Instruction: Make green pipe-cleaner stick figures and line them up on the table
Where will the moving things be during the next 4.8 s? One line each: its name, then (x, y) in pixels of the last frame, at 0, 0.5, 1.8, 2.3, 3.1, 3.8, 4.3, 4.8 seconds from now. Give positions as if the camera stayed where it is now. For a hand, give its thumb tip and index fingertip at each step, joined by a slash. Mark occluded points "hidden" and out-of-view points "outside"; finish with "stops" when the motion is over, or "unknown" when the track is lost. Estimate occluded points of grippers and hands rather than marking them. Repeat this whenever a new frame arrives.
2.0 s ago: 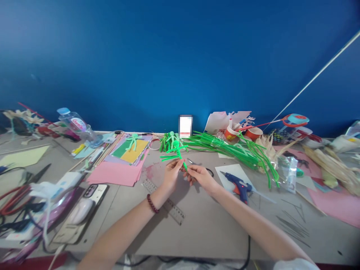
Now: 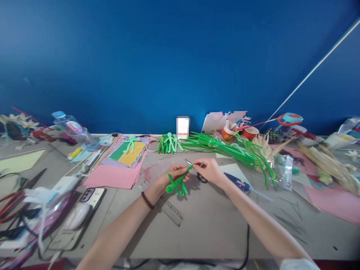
right hand: (195, 165)/(192, 167) (203, 173)/(202, 171) (192, 182)/(196, 182) (193, 182)/(196, 183) (192, 182)/(198, 187) (192, 183)/(198, 187) (193, 181)/(200, 189) (198, 178)/(207, 184)

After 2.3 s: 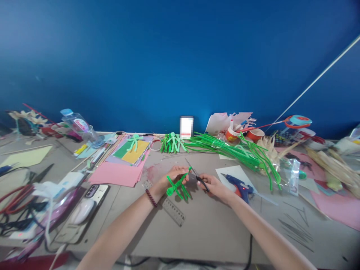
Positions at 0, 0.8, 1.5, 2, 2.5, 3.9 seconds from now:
green pipe-cleaner stick figure: (177, 186) (177, 186) (177, 186) (177, 187) (178, 185) (172, 171)
black-handled scissors: (197, 177) (198, 177) (198, 178) (200, 177) (203, 172) (199, 167)
left hand: (188, 171)/(189, 175) (190, 172)/(192, 174) (190, 173)/(191, 176) (190, 173)/(191, 176) (188, 169)/(192, 171) (180, 164)/(187, 165)
right hand: (196, 182)/(199, 184) (195, 182)/(201, 187) (195, 183)/(201, 188) (195, 182)/(203, 190) (201, 179)/(210, 185) (193, 172)/(190, 174)

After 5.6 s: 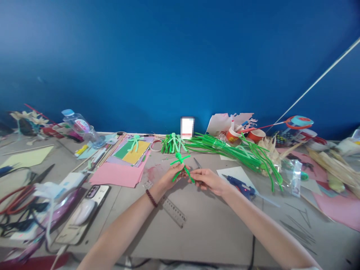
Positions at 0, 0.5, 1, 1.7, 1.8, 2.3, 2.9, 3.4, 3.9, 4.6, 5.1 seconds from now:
green pipe-cleaner stick figure: (182, 164) (190, 160) (194, 165) (200, 164) (199, 164) (197, 164) (194, 165) (191, 163) (192, 163) (182, 163) (181, 164)
left hand: (185, 164)/(188, 169) (186, 164)/(186, 162) (191, 169)/(191, 166) (198, 175)/(201, 170) (198, 175)/(202, 170) (197, 172)/(197, 183) (195, 170)/(195, 174) (192, 168)/(191, 172) (191, 168)/(190, 168) (185, 163)/(181, 162) (185, 162)/(183, 164)
right hand: (190, 176)/(189, 179) (191, 174)/(191, 174) (195, 165)/(195, 167) (200, 161)/(201, 163) (199, 161)/(201, 163) (196, 164)/(198, 168) (194, 166)/(196, 169) (196, 165)/(193, 166) (192, 169)/(191, 169) (190, 172)/(188, 171) (187, 178)/(184, 173)

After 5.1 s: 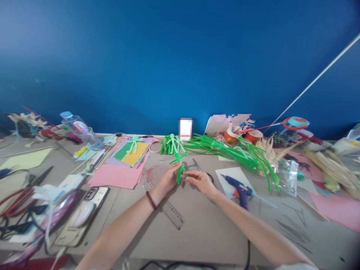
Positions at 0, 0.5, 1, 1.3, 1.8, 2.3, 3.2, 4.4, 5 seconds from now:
single long green pipe cleaner: hidden hidden hidden hidden hidden hidden (224, 166) (227, 165) (215, 164)
left hand: (183, 164)/(181, 165) (182, 164)/(185, 164) (183, 164)/(185, 163) (186, 166)/(189, 161) (190, 170)/(194, 166) (186, 166)/(191, 164) (186, 166)/(186, 164) (182, 166)/(184, 162) (184, 168)/(185, 162)
right hand: (186, 179)/(183, 174) (188, 175)/(184, 172) (195, 164)/(190, 162) (198, 147)/(194, 148) (196, 146)/(193, 147) (192, 145)/(191, 146) (192, 163)/(190, 164) (196, 161)/(194, 164) (187, 163)/(185, 164)

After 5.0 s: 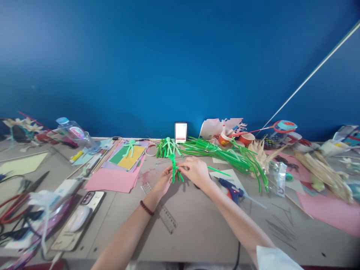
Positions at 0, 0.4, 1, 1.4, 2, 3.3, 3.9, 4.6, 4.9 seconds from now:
single long green pipe cleaner: (208, 167) (205, 167) (202, 166) (203, 166) (202, 166) (200, 174) (201, 173) (204, 170) (205, 172)

